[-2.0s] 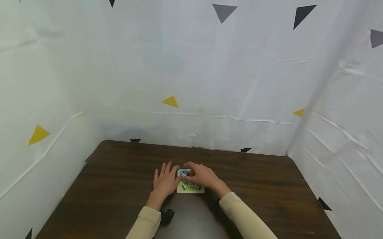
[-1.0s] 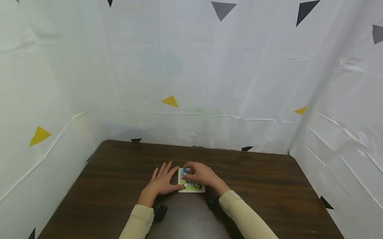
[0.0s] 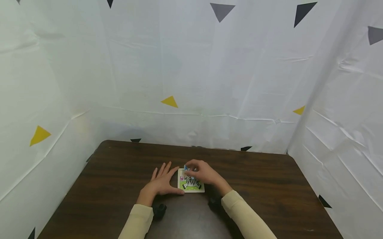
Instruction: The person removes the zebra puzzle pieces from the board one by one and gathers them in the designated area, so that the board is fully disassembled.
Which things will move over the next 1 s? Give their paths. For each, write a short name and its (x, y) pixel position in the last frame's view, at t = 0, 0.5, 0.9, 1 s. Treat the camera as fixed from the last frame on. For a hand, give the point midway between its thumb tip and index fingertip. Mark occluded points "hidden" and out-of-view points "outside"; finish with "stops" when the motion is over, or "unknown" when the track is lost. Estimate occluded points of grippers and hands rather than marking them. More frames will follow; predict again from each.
blue corner puzzle piece with zebra ear: (186, 168) (197, 164) (207, 164) (209, 164)
right hand: (187, 167) (198, 163) (206, 163) (208, 163)

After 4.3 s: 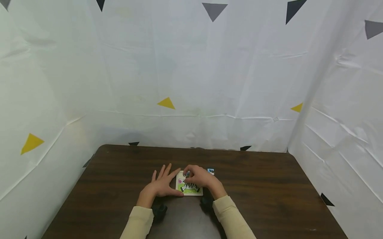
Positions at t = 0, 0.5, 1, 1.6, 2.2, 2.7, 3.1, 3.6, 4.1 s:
blue edge puzzle piece with zebra mane: (188, 175) (188, 174) (188, 174) (188, 173) (187, 173) (188, 173) (190, 171) (191, 170) (195, 166)
right hand: (186, 175) (186, 175) (186, 174) (186, 173) (187, 173) (187, 172) (188, 171) (191, 167) (195, 162)

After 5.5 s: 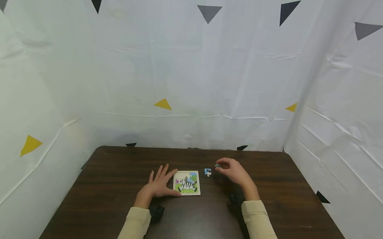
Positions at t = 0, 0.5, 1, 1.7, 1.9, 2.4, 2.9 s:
right hand: (216, 164) (215, 168) (217, 167) (219, 168) (219, 170) (219, 169) (207, 169)

